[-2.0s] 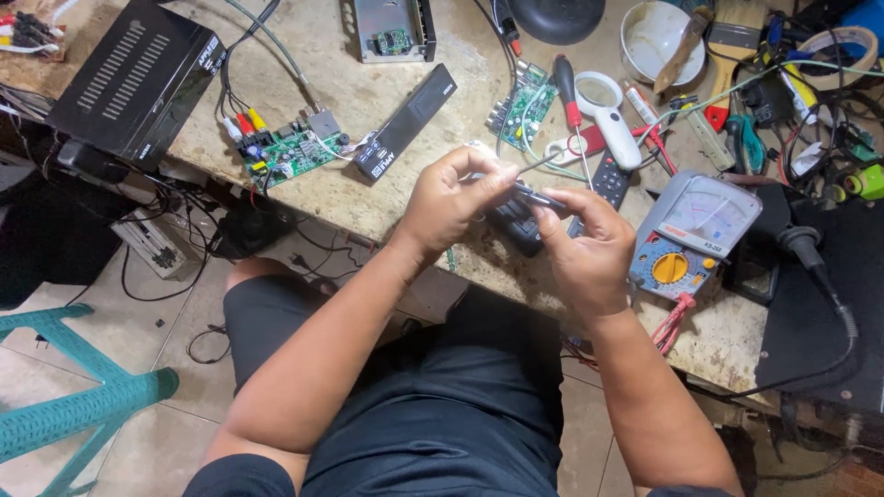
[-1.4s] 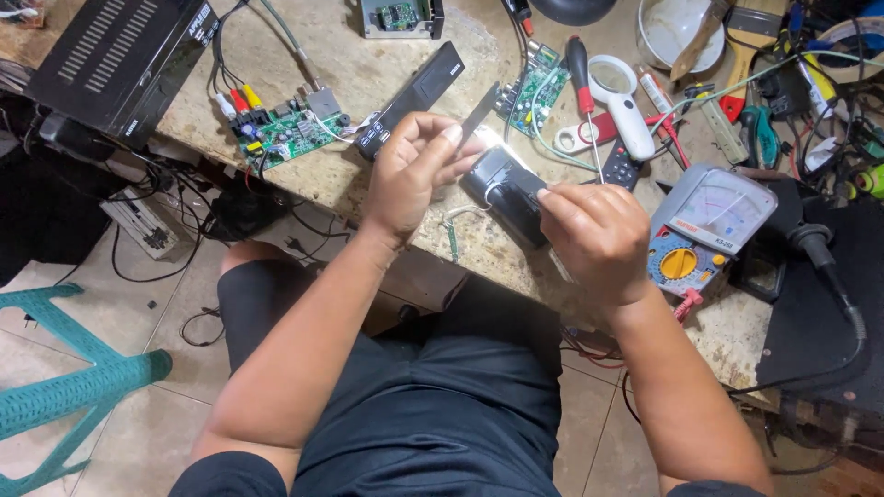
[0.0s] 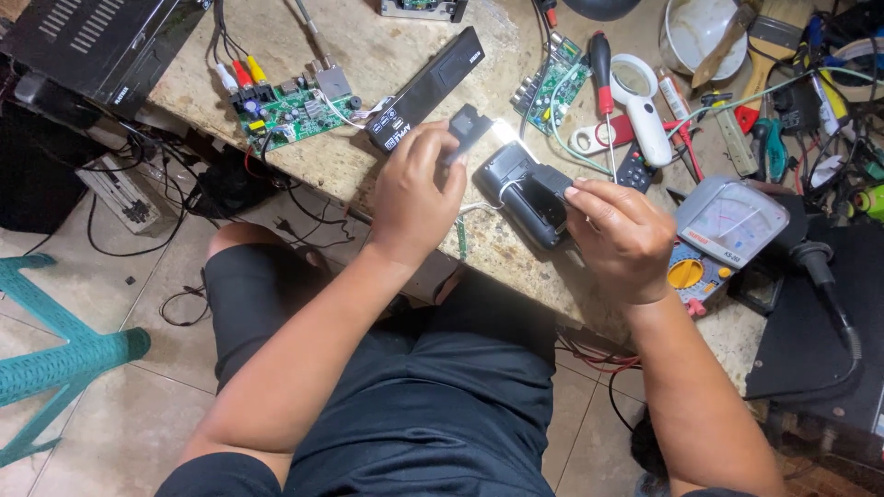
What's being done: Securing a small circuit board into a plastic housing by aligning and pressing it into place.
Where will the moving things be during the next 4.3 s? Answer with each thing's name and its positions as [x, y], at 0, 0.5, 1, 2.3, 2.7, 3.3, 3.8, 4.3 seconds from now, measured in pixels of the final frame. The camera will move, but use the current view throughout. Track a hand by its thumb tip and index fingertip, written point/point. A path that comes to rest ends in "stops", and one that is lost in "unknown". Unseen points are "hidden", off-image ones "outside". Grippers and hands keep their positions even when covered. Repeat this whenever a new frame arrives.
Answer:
small black plastic housing: [554, 182] [545, 186] [574, 199] [553, 239] [555, 241] [553, 245] [546, 244] [546, 242]
left hand: [457, 159]/[454, 148] [454, 168]/[457, 158] [476, 168]/[489, 152] [552, 252]/[556, 218] [552, 256]/[555, 221] [552, 255]/[554, 225] stops
right hand: [569, 195]/[568, 195] [559, 198]/[562, 195] [577, 207]/[583, 194] [558, 255]/[568, 226] [565, 256]/[572, 231] [566, 251]/[570, 228] [554, 262]/[563, 238] [557, 263]/[563, 242]

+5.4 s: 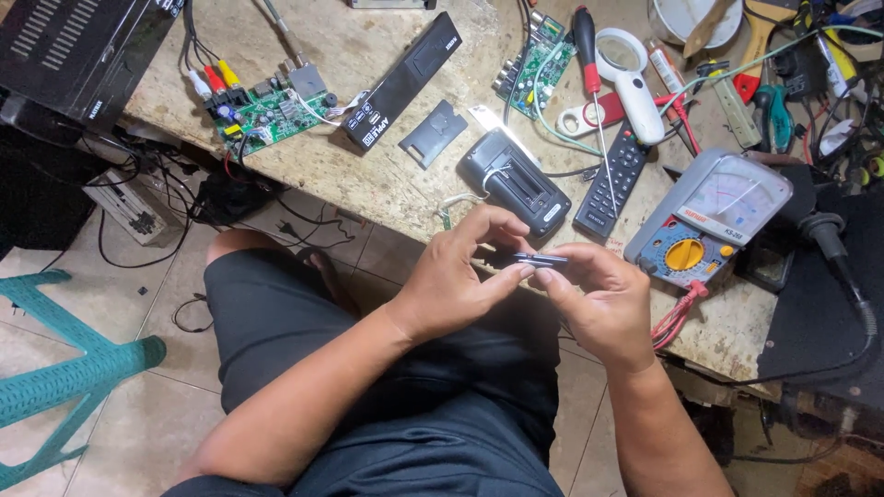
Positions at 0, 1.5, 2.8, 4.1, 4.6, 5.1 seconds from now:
small black plastic housing: [533, 258] [517, 172] [514, 170] [566, 169] [546, 239] [524, 266]
left hand: [525, 271]/[527, 230] [498, 206]/[503, 192] [495, 204]/[496, 202] [498, 203]/[495, 191] [537, 270]/[507, 200] [526, 272]/[515, 239]
right hand: [540, 273]/[545, 253] [540, 200]/[539, 188] [539, 204]/[534, 191] [577, 188]/[584, 169] [561, 259]/[563, 245] [536, 286]/[549, 252]

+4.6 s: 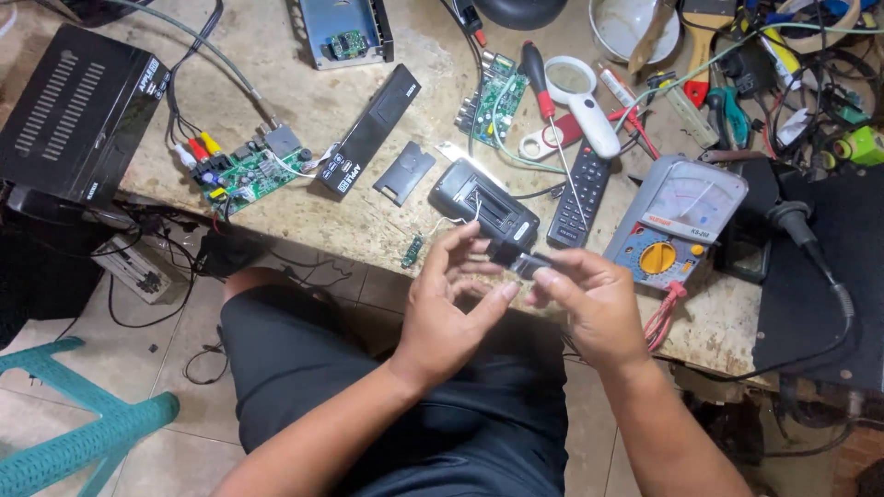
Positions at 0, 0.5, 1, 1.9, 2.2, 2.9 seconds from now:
small black plastic housing: [518, 258] [504, 285] [496, 287] [491, 297] [490, 297] [513, 318]
left hand: [510, 289]/[475, 226] [505, 292]/[492, 261] [502, 294]/[491, 254] [501, 308]/[495, 275] [498, 307]/[490, 276] [505, 329]/[507, 295]
right hand: [537, 275]/[538, 261] [518, 304]/[527, 269] [511, 306]/[521, 286] [510, 308]/[517, 288] [509, 313]/[516, 290] [522, 334]/[529, 313]

